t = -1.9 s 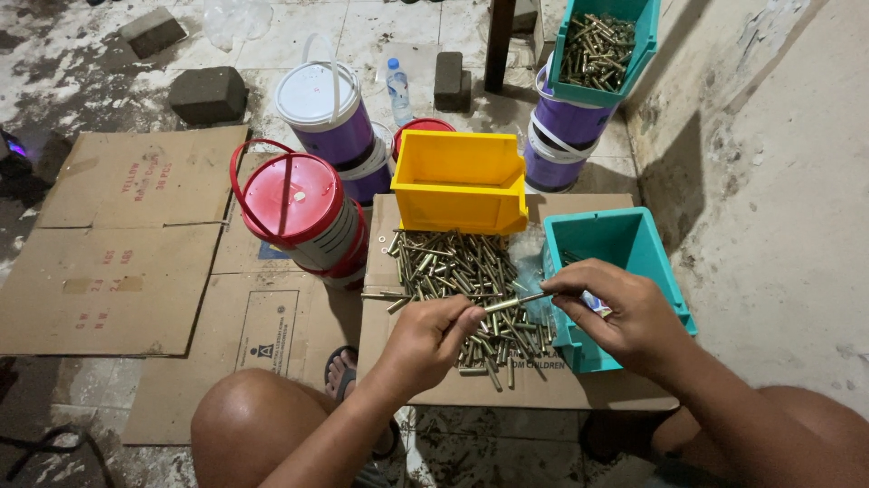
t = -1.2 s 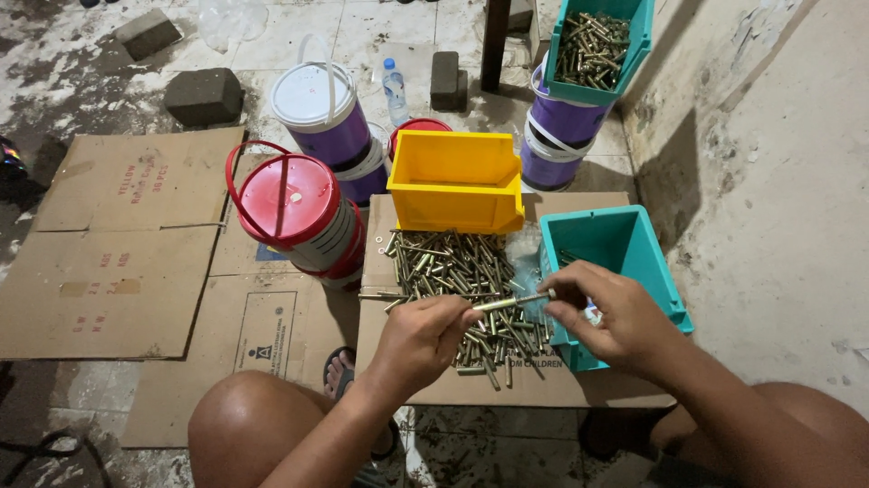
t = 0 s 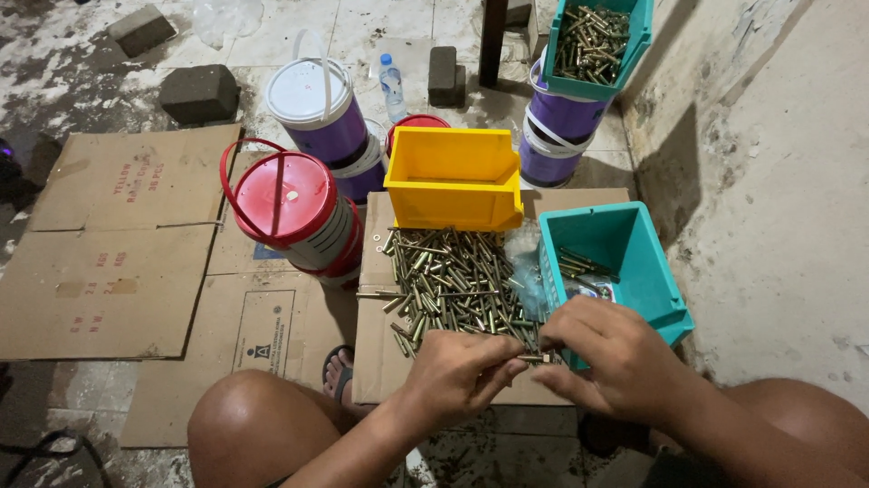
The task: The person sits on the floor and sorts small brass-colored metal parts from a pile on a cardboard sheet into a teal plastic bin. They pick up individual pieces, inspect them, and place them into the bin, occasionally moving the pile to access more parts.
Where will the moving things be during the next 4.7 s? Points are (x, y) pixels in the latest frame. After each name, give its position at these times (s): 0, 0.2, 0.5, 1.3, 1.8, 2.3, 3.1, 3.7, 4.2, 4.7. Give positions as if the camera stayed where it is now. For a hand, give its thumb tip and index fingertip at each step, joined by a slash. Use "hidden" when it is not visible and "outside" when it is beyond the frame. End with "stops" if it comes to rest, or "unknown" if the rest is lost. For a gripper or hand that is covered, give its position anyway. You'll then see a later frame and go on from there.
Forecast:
brass-colored anchor bolt: (527, 358) (524, 351) (526, 352) (515, 340) (516, 339) (521, 339) (530, 373) (536, 392) (527, 355) (523, 347)
left hand: (522, 364)/(516, 361) (519, 352)/(497, 357) (519, 360)/(497, 372) (510, 350)/(486, 357) (510, 347)/(489, 354) (511, 349)/(516, 332) (519, 378)/(535, 365) (523, 389)/(525, 374) (521, 363)/(500, 373) (518, 357)/(504, 367)
right hand: (533, 377)/(545, 348) (538, 356)/(556, 360) (540, 362)/(540, 346) (529, 341)/(540, 343) (531, 342)/(530, 338) (522, 356)/(526, 333) (522, 398)/(535, 368) (533, 429)/(545, 371) (538, 368)/(534, 347) (531, 354)/(531, 340)

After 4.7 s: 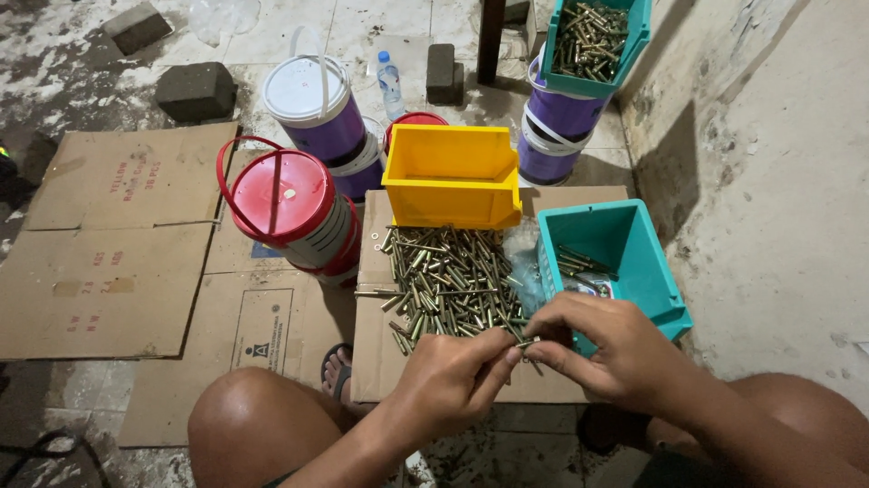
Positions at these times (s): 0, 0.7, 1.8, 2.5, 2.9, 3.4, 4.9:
brass-colored anchor bolt: (523, 344) (521, 334) (521, 336) (518, 331) (517, 337) (508, 317) hidden
left hand: (517, 355)/(503, 364) (508, 345)/(502, 361) (507, 347)/(493, 354) (502, 340)/(486, 349) (499, 347)/(490, 348) (495, 328)/(485, 328) (319, 249)/(340, 252)
right hand: (530, 351)/(531, 338) (549, 336)/(541, 326) (540, 337)/(537, 337) (532, 346)/(527, 327) (531, 329)/(555, 358) (513, 333)/(511, 305) (403, 275)/(416, 240)

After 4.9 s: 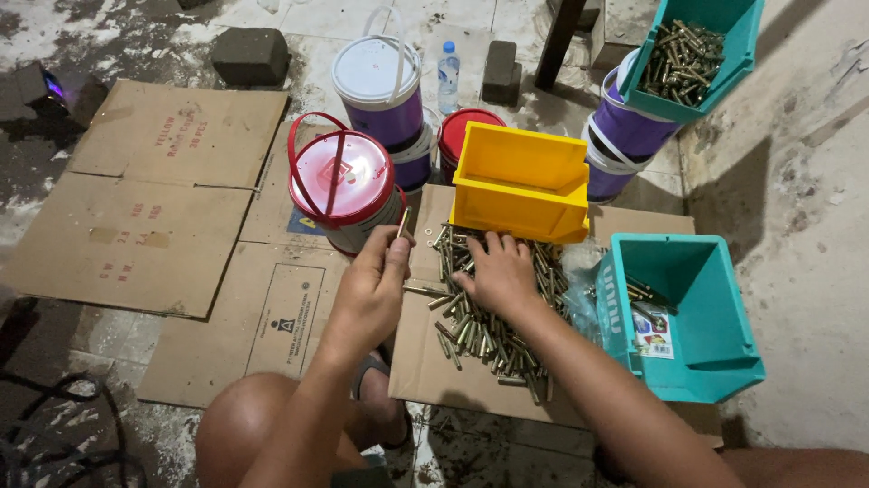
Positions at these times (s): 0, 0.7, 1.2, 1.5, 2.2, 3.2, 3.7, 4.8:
brass-colored anchor bolt: (403, 225) (404, 228) (396, 239) (393, 245) (400, 247) (441, 253) (518, 286) (565, 331)
left hand: (398, 241)/(415, 246) (404, 244)/(416, 246) (393, 248)/(406, 251) (388, 254)/(398, 255) (396, 257)/(405, 258) (431, 266)/(434, 265) (510, 290)/(520, 286) (553, 330)/(552, 353)
right hand: (454, 275)/(470, 240) (468, 264)/(469, 260) (456, 234)/(450, 234) (456, 234)/(453, 238) (453, 240)/(453, 243) (515, 303)/(514, 297) (551, 307)/(552, 298) (595, 339)/(583, 320)

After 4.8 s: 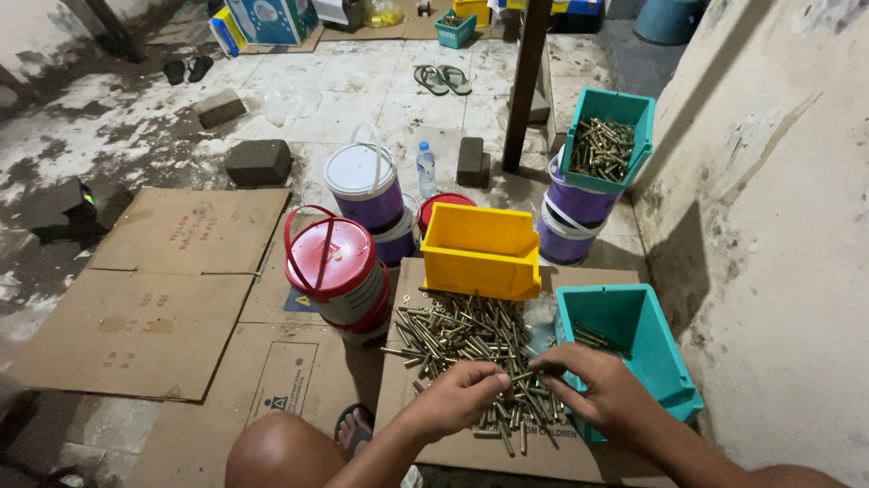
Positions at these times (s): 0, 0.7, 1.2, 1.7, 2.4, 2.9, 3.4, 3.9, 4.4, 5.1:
brass-colored anchor bolt: (519, 377) (522, 381) (526, 387) (521, 384) (524, 386) (522, 391) (522, 383) (523, 389) (517, 394) (520, 396)
left hand: (509, 378)/(510, 399) (511, 382)/(508, 407) (515, 392)/(499, 413) (510, 385)/(494, 410) (514, 386)/(506, 409) (512, 389)/(507, 419) (512, 388)/(495, 414) (516, 396)/(497, 414) (518, 405)/(498, 414) (511, 399)/(492, 423)
right hand: (544, 382)/(533, 366) (541, 382)/(537, 373) (536, 363)/(557, 404) (535, 377)/(540, 391) (535, 390)/(532, 378) (543, 378)/(538, 364) (539, 380)/(527, 367) (538, 384)/(533, 388) (529, 391)/(532, 400) (526, 400)/(531, 400)

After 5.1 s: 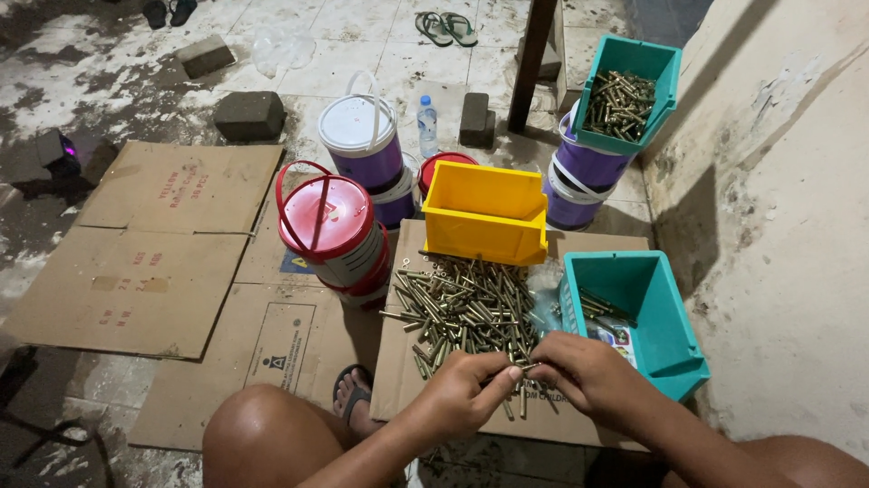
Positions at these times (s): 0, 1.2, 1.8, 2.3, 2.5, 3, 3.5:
brass-colored anchor bolt: hidden hidden (410, 270) (391, 264) stops
left hand: (517, 371)/(497, 394) (442, 301)/(460, 314) (413, 290)/(428, 294) (396, 282)/(414, 280) (395, 282)/(414, 283) (384, 284)/(401, 275) (390, 287)/(404, 283)
right hand: (532, 372)/(536, 371) (539, 316)/(535, 308) (470, 307)/(474, 291) (475, 314)/(480, 301) (493, 310)/(505, 303) (476, 291)/(475, 282) (454, 282)/(454, 278)

